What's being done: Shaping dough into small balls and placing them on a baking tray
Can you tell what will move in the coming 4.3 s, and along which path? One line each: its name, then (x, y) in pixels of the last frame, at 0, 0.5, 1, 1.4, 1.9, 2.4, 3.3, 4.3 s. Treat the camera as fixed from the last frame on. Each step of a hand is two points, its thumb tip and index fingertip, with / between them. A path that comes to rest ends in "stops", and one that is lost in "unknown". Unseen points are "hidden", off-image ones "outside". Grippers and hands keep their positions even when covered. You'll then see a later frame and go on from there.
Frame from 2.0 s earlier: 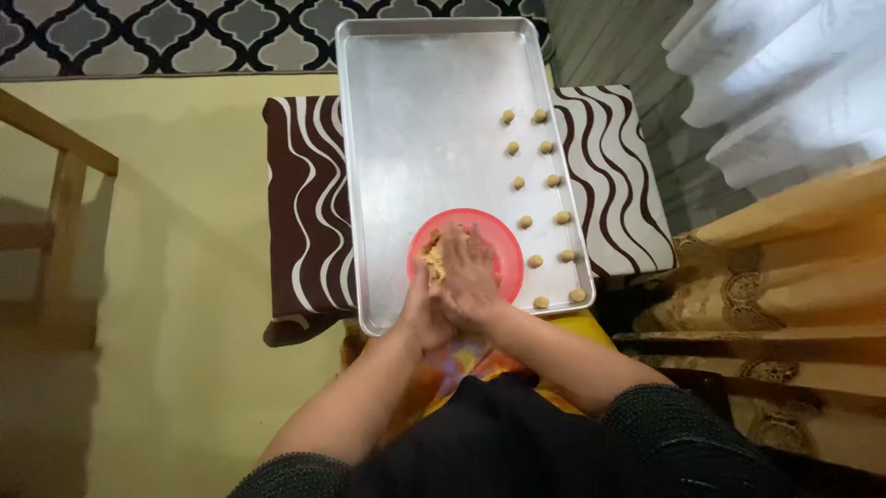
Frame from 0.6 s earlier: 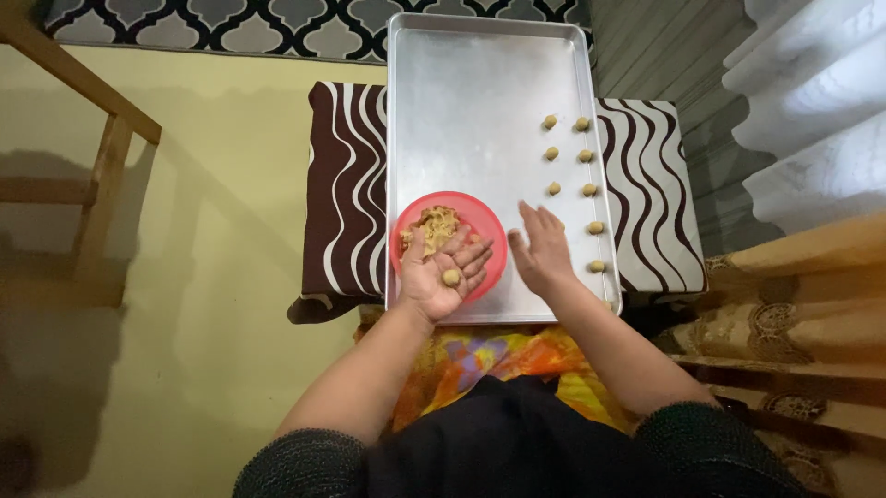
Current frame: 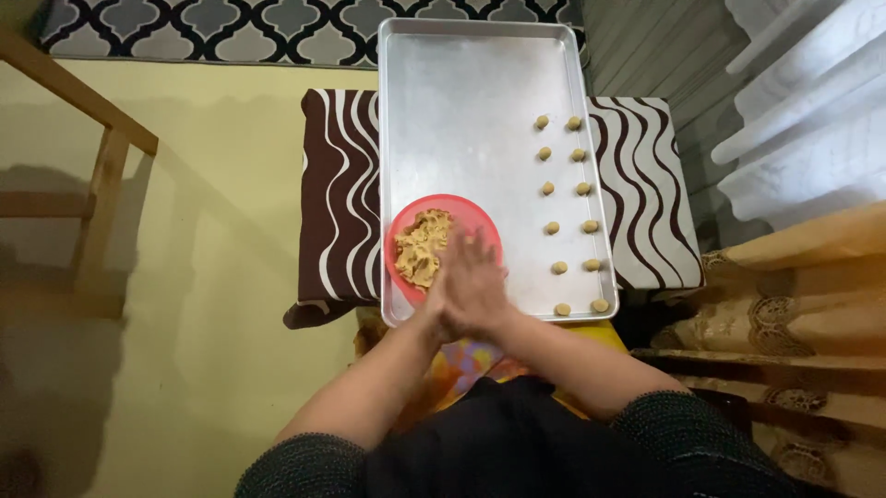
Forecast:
left hand: (427, 248)/(488, 245) (463, 273)/(473, 245) (486, 291)/(449, 248) (424, 273)/(478, 255) (433, 250)/(485, 256) (431, 274)/(479, 258) (424, 240)/(491, 248) (424, 252)/(449, 217)
right hand: (433, 307)/(451, 235) (423, 329)/(442, 246) (437, 315)/(458, 235) (439, 306)/(465, 229) (442, 304)/(463, 232) (440, 304)/(459, 229) (443, 298)/(457, 232) (462, 328)/(469, 318)

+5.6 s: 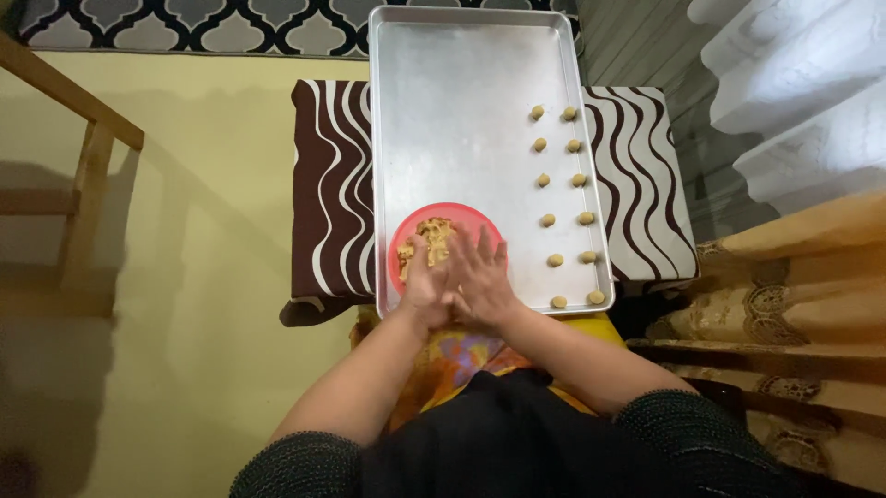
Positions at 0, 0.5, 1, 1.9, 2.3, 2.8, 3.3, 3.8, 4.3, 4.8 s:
left hand: (401, 233)/(470, 238) (408, 231)/(469, 237) (416, 222)/(459, 228) (387, 208)/(429, 208) (396, 213)/(410, 215) stops
right hand: (438, 300)/(444, 238) (454, 312)/(447, 273) (542, 279)/(541, 270) (550, 282)/(549, 274) (521, 304)/(528, 296) (551, 279)/(549, 273) (559, 299)/(561, 290) (541, 295)/(543, 284) (522, 300)/(522, 294) (506, 273)/(508, 268)

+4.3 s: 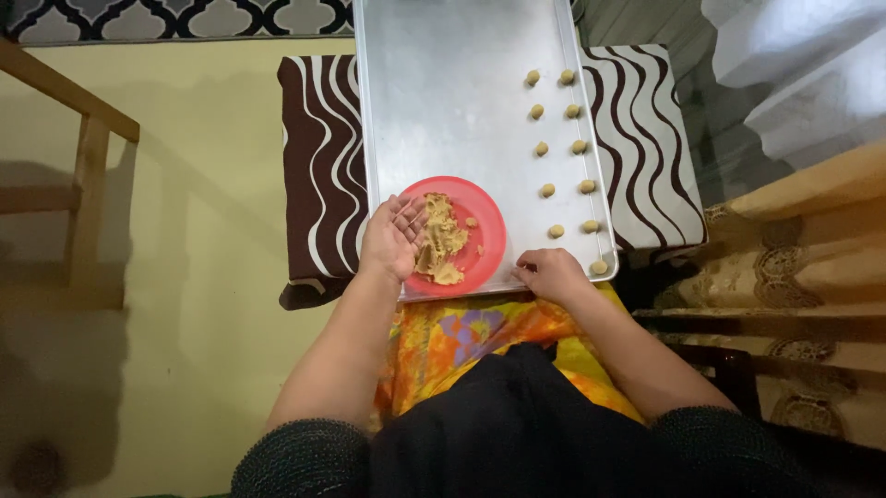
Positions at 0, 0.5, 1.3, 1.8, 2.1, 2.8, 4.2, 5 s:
left hand: (390, 194)/(404, 195) (393, 196)/(407, 195) (399, 197)/(412, 198) (407, 201)/(416, 200) (407, 202)/(416, 201) (418, 205)/(425, 205) (396, 261)/(420, 201) (429, 214)/(475, 214)
right hand: (521, 275)/(521, 269) (503, 248)/(505, 243) (474, 237)/(471, 234) (524, 267)/(523, 264) (523, 281)/(520, 275) (517, 279)/(522, 275) (409, 282)/(416, 204) (427, 253)/(448, 183)

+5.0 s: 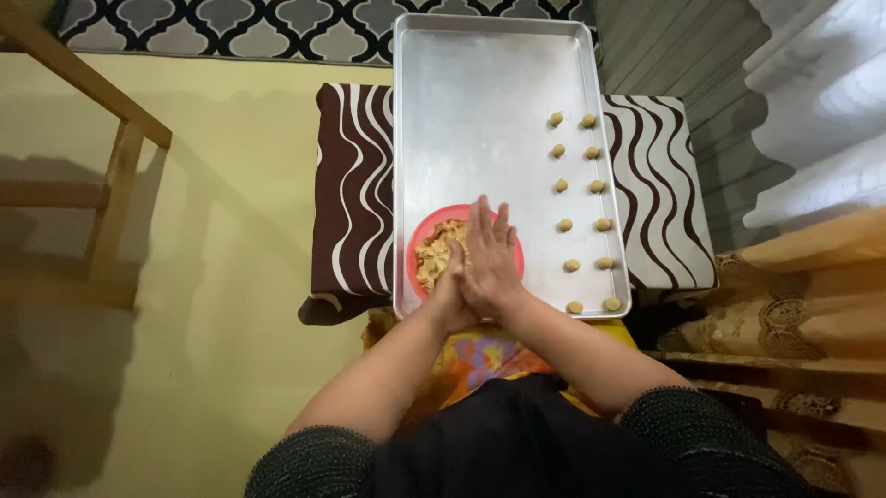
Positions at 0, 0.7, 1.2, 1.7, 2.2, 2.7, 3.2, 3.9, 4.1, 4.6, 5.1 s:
left hand: (452, 239)/(495, 241) (424, 241)/(470, 226) (438, 240)/(490, 242) (424, 230)/(490, 238) (425, 229)/(493, 237) (438, 236)/(499, 247) (434, 236)/(495, 241) (422, 221)/(485, 242) (444, 241)/(493, 240) (422, 228)/(491, 243) (434, 211)/(499, 246)
right hand: (447, 277)/(471, 210) (438, 302)/(463, 230) (429, 327)/(441, 253) (437, 328)/(452, 251) (437, 333)/(447, 258) (435, 336)/(440, 267) (433, 331)/(440, 261) (453, 291)/(469, 228) (438, 293)/(450, 233) (465, 273)/(478, 213) (456, 276)/(476, 215)

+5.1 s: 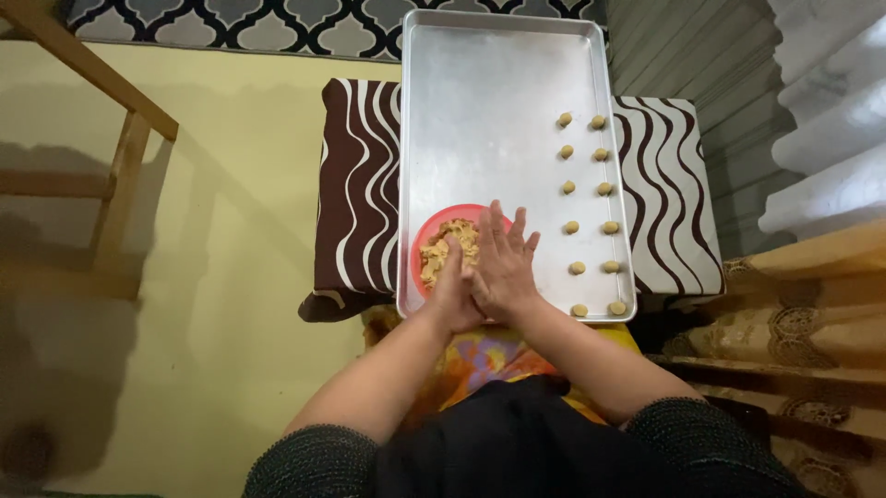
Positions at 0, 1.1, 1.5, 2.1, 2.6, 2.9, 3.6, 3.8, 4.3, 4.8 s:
small dough ball: hidden hidden hidden (473, 280) (530, 284) (563, 287) (545, 305) stops
left hand: (439, 210)/(504, 246) (450, 238)/(506, 255) (440, 231)/(501, 246) (431, 234)/(496, 242) (437, 231)/(495, 241) (397, 211)/(457, 222) (397, 208)/(453, 211) (403, 209)/(451, 213) (418, 210)/(451, 220) (413, 208)/(434, 214)
right hand: (460, 275)/(480, 214) (456, 289)/(477, 223) (464, 283)/(483, 225) (481, 279)/(485, 257) (495, 284)/(494, 270) (555, 296)/(560, 275) (560, 301)/(558, 292) (543, 310)/(551, 303) (553, 297)/(555, 293) (591, 298)/(593, 292)

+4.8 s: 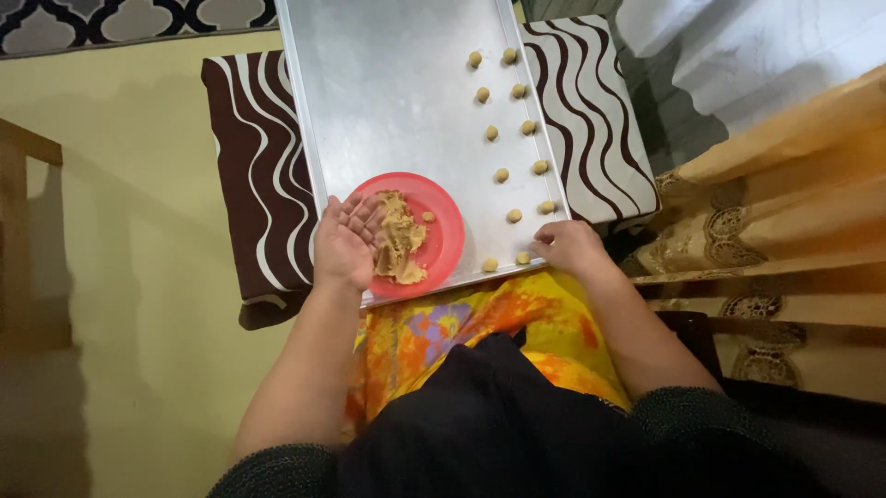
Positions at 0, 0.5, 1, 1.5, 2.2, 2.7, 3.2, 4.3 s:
left hand: (329, 193)/(356, 195) (334, 199)/(352, 201) (337, 200)/(353, 202) (330, 199)/(346, 200) (325, 200)/(337, 199) (325, 203)/(338, 203) stops
right hand: (536, 249)/(538, 242) (518, 263)/(526, 258) (521, 257)/(524, 257) (530, 256)/(530, 253) (477, 235)/(472, 234) (428, 246)/(422, 230) (427, 243)/(420, 233) (429, 228)/(424, 224)

